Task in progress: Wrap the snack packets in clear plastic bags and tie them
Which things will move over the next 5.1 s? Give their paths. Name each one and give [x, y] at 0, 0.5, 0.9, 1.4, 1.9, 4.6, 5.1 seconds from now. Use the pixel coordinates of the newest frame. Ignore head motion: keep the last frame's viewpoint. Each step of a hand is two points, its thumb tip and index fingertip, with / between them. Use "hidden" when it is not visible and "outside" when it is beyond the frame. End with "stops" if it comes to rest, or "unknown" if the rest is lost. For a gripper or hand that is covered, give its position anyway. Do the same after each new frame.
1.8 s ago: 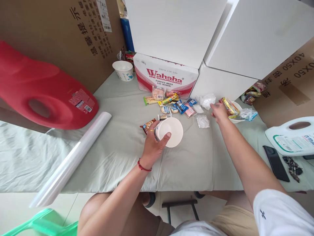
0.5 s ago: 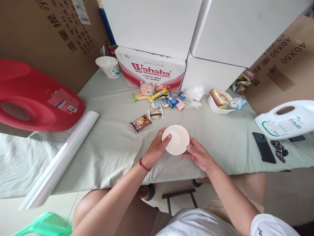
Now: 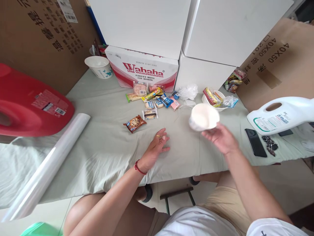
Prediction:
white paper bowl with teal print: [204, 117] [223, 90] stops
white paper bowl with teal print: [99, 66] [99, 66] [99, 66] [99, 66] [95, 65] [168, 128] [215, 106]
left hand: [165, 135]/[166, 129] [168, 133]/[167, 135] [156, 133]/[159, 133] [156, 145]/[160, 147] [161, 149]/[165, 149] [159, 127]/[158, 127] [171, 137]/[172, 137]
right hand: [216, 121]/[213, 120] [232, 86]/[227, 92] [198, 116]/[199, 118] [136, 106]/[136, 109] [86, 77]/[92, 80] [196, 103]/[201, 98] [224, 120]/[219, 121]

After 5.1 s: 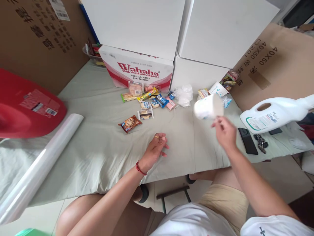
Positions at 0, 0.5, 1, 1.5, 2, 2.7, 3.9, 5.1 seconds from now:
white paper bowl with teal print: [209, 107] [220, 87] [215, 89] hidden hidden hidden hidden hidden
clear plastic bag: hidden hidden hidden [186, 97] [192, 96] [165, 128] [161, 130] [163, 130]
left hand: [166, 137]/[167, 137] [175, 145]/[171, 145] [169, 142]/[169, 147] [149, 134]/[152, 133] [152, 135]/[154, 136] [157, 128]/[154, 130] [153, 124]/[144, 125] [154, 123]/[152, 129]
right hand: [217, 120]/[212, 121] [224, 85]/[223, 88] [214, 93]/[213, 93] [184, 98]/[184, 95] [194, 98]/[195, 98] [173, 127]/[176, 128] [169, 131]/[170, 131] [177, 125]/[171, 125]

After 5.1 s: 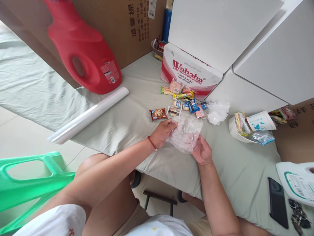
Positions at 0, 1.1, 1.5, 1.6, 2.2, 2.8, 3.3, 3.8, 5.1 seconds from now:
clear plastic bag: [185, 134] [189, 138] [186, 135] [185, 135] [181, 134] [189, 137] [196, 131] [190, 141] [200, 156]
left hand: [182, 124]/[175, 128] [189, 143]/[188, 138] [186, 130]/[182, 136] [186, 129]/[180, 135] [176, 120]/[173, 125] [190, 142]/[184, 141] [180, 126]/[175, 128] [173, 125]/[169, 127] [186, 168]/[197, 164]
right hand: [202, 136]/[194, 134] [195, 135]/[195, 134] [197, 135]/[196, 133] [198, 134]/[198, 131] [196, 135]/[196, 135] [195, 136]/[192, 135] [210, 139]/[210, 140] [213, 153]/[210, 153] [207, 152]/[207, 154]

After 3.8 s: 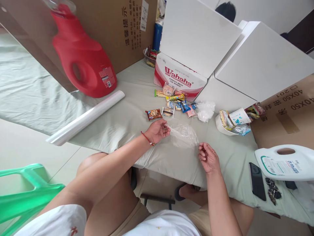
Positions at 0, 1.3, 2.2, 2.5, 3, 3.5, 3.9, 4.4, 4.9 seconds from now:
clear plastic bag: [184, 136] [193, 147] [187, 142] [184, 143] [180, 133] [184, 138] [183, 144] [176, 141] [179, 143]
left hand: [168, 123]/[165, 124] [182, 159]/[191, 154] [169, 119]/[169, 121] [172, 126]/[170, 120] [185, 151]/[183, 153] [165, 127]/[164, 131] [159, 131]/[157, 136] [159, 138]/[160, 137] [172, 131]/[177, 131]
right hand: [203, 144]/[201, 144] [198, 143]/[199, 146] [207, 153]/[204, 155] [204, 155]/[201, 156] [191, 152]/[188, 152] [203, 158]/[200, 159] [198, 170]/[198, 174] [180, 138]/[178, 131] unknown

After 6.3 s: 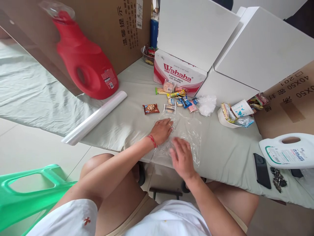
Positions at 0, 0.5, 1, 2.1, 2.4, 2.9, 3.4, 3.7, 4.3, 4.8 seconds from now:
clear plastic bag: [182, 136] [185, 144] [180, 147] [179, 145] [178, 144] [178, 143] [179, 142] [178, 146] [177, 146] [177, 148]
brown cookie snack packet: [151, 108] [151, 108] [151, 108] [186, 127] [179, 135] [179, 137] [179, 140] stops
clear biscuit packet with dark stripe: [170, 109] [170, 109] [169, 108] [187, 125] [179, 133] [180, 135] [179, 136] [179, 136] [181, 136] [182, 138]
left hand: [172, 128]/[173, 123] [177, 136]/[174, 127] [176, 138]/[174, 128] [173, 135]/[171, 125] [171, 133]/[168, 123] [168, 131]/[167, 123] [164, 128]/[164, 120] [157, 126]/[159, 116] [179, 138]/[183, 136] [178, 142]/[185, 135]
right hand: [172, 151]/[170, 142] [201, 131]/[200, 129] [168, 113]/[170, 107] [184, 128]/[185, 121] [179, 136]/[180, 127] [180, 136]/[182, 125] [181, 121]/[181, 121] [180, 129]/[176, 128] [181, 150]/[174, 146] [195, 150]/[191, 144]

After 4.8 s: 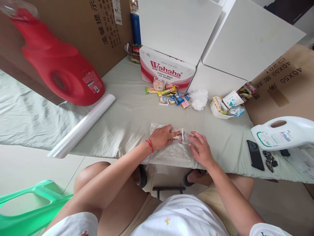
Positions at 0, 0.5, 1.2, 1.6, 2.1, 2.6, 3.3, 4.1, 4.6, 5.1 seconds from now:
clear plastic bag: [174, 146] [177, 146] [175, 145] [175, 146] [175, 138] [174, 135] [179, 137] [176, 134] stops
left hand: [174, 140]/[180, 132] [174, 139]/[180, 140] [173, 139]/[181, 141] [173, 139]/[182, 141] [175, 138]/[181, 142] [165, 125]/[164, 119] [170, 126]/[176, 124] [172, 130]/[175, 127] stops
right hand: [191, 145]/[187, 139] [184, 167]/[178, 163] [186, 155]/[184, 156] [185, 156]/[184, 158] [182, 130]/[183, 133] [181, 130]/[181, 132] [179, 131]/[182, 133] [196, 134]/[197, 136] [193, 137]/[195, 140] [199, 144]/[198, 144]

